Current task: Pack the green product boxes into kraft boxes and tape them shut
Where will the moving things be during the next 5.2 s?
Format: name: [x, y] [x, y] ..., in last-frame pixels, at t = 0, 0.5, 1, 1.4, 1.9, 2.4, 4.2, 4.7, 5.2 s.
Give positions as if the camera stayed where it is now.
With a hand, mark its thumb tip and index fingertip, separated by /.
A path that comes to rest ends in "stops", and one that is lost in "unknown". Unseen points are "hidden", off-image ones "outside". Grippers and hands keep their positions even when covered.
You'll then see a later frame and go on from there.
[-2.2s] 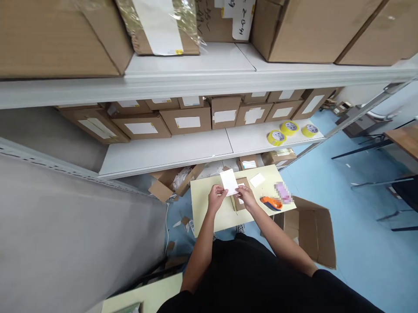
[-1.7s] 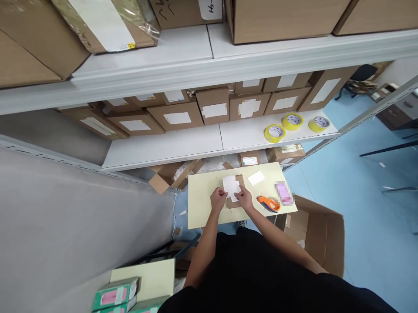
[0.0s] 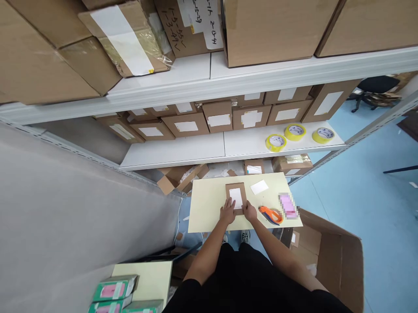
white shipping label: [236, 198] hidden hidden hidden hidden [312, 238] stops
small taped kraft box: [236, 198] [221, 201] [224, 196] [269, 203] [362, 269] [310, 240] stops
orange and blue tape dispenser: [271, 215] [271, 215] [271, 215] [271, 215] [271, 215] [271, 215] [271, 214] [266, 210] [262, 208]
left hand: [235, 213]/[236, 201] [217, 211]/[217, 206] [222, 213]/[219, 201] [256, 218]/[256, 204] [350, 281]/[339, 265] [353, 248]/[346, 232] [247, 217]/[246, 211] [244, 219]/[242, 213] [260, 205]/[259, 198]
right hand: [243, 206]/[244, 204] [231, 207]/[231, 206] [228, 212]/[230, 204] [267, 225]/[275, 217] [376, 300]/[382, 294] outside [271, 222]/[270, 218] [268, 217]/[269, 213] [262, 222]/[263, 211]

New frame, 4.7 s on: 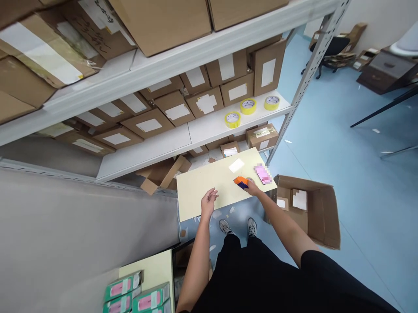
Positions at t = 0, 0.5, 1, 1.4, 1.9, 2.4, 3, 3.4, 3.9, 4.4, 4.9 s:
orange and blue tape dispenser: [243, 183] [229, 178] [214, 174] [214, 171] [211, 163] [213, 137] [211, 130] stops
left hand: [215, 192]/[216, 189] [217, 173]/[219, 170] [199, 164]/[200, 168] [178, 161]/[179, 149] [161, 169]/[158, 157] [169, 165]/[167, 155] [171, 176]/[170, 169] [170, 200]/[167, 193] [135, 279]/[128, 272] outside [171, 287]/[165, 285]
right hand: [244, 187]/[245, 184] [225, 188]/[227, 179] [210, 182]/[215, 180] [208, 178]/[211, 176] [202, 171]/[205, 169] [209, 142]/[212, 139] [202, 139]/[199, 132] [186, 172]/[180, 166] [140, 248]/[131, 244] outside [144, 298]/[140, 294]

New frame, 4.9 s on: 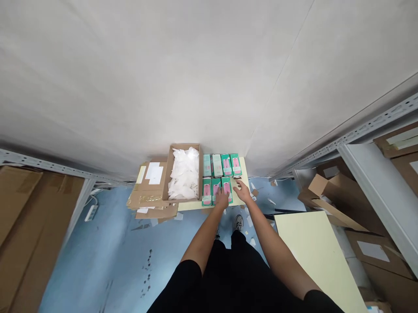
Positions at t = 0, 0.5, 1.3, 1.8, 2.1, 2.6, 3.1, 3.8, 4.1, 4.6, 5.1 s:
green product box: [227, 189] [232, 190] [234, 188] [291, 205] [346, 251] [359, 281] [332, 263] [339, 269] stops
left hand: [230, 203]/[229, 193] [237, 196]/[231, 186] [233, 198]/[230, 183] [280, 215]/[283, 196] [328, 256]/[336, 234] [347, 276]/[356, 265] [324, 260]/[331, 251] [336, 268]/[346, 268] [334, 269]/[343, 268] [351, 257]/[343, 247] [330, 264]/[347, 270]
right hand: [234, 187]/[234, 182] [237, 196]/[236, 190] [239, 197]/[239, 186] [290, 219]/[296, 205] [343, 268]/[351, 252] [362, 291]/[364, 289] [330, 269]/[333, 274] [338, 276]/[346, 273] [335, 278]/[340, 272] [330, 273]/[336, 268] [331, 265]/[342, 268]

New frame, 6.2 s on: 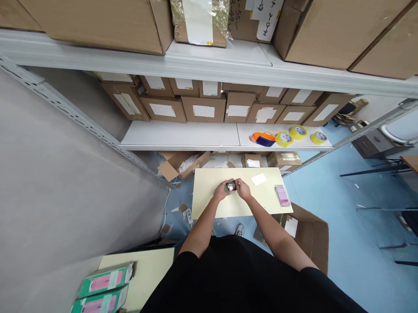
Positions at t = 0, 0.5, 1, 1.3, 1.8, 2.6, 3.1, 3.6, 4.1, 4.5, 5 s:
green product box: [231, 186] [230, 186] [230, 189] [231, 187] [241, 192] stops
pink tumbler with metal lid: [231, 186] [230, 186] [237, 176] [255, 164] [250, 166] [248, 160] [247, 160] [247, 161] [245, 161] [244, 164] [244, 165]
left hand: [230, 193]/[230, 180] [230, 194]/[230, 180] [230, 193]/[230, 180] [231, 196]/[226, 174] [255, 166]/[238, 143] [255, 160]/[230, 139] [254, 160]/[228, 137] [254, 157]/[230, 136] [252, 156]/[231, 138] [251, 158]/[229, 139] [249, 160]/[228, 140]

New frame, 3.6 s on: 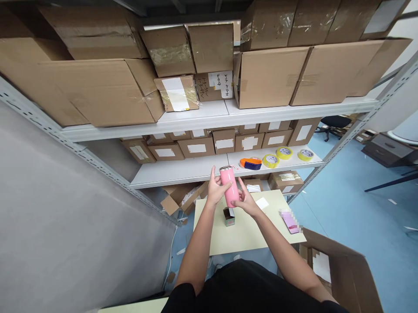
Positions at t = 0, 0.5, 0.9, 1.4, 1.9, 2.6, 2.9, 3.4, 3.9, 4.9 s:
pink tumbler with metal lid: [229, 186] [229, 186] [228, 189] [229, 190] [226, 196] [224, 204] [227, 207] [230, 217] hidden hidden
left hand: [232, 182]/[213, 166] [231, 181]/[216, 167] [231, 182]/[214, 168] [230, 184]/[214, 169] [228, 191]/[221, 179] [224, 208]/[220, 195] [228, 210]/[225, 198] [230, 224]/[233, 213] [223, 210]/[225, 212] [225, 221]/[226, 213]
right hand: [231, 202]/[239, 177] [230, 205]/[240, 178] [230, 205]/[240, 180] [231, 205]/[240, 181] [229, 212]/[234, 189] [235, 212]/[237, 218] [235, 213]/[237, 219] [235, 214]/[237, 218] [229, 223]/[230, 215] [233, 217]/[233, 216]

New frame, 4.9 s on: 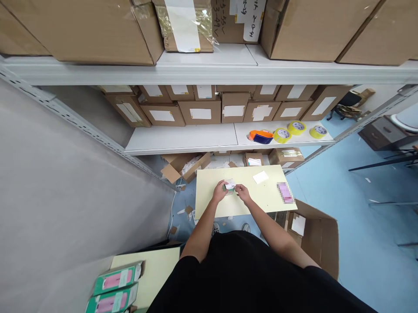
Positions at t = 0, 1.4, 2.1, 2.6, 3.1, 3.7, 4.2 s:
orange and blue tape dispenser: [261, 136] [261, 136] [261, 136] [259, 137] [256, 156] [275, 196] [287, 198]
green product box: [230, 187] [201, 177] stops
left hand: [227, 191]/[228, 184] [201, 174]/[201, 171] [235, 170]/[238, 161] [231, 188]/[232, 180] unknown
right hand: [235, 188]/[234, 187] [202, 178]/[204, 176] [259, 160]/[259, 151] [259, 142]/[258, 136] [256, 163]/[253, 158] [276, 200]/[274, 197] [262, 193]/[258, 185]

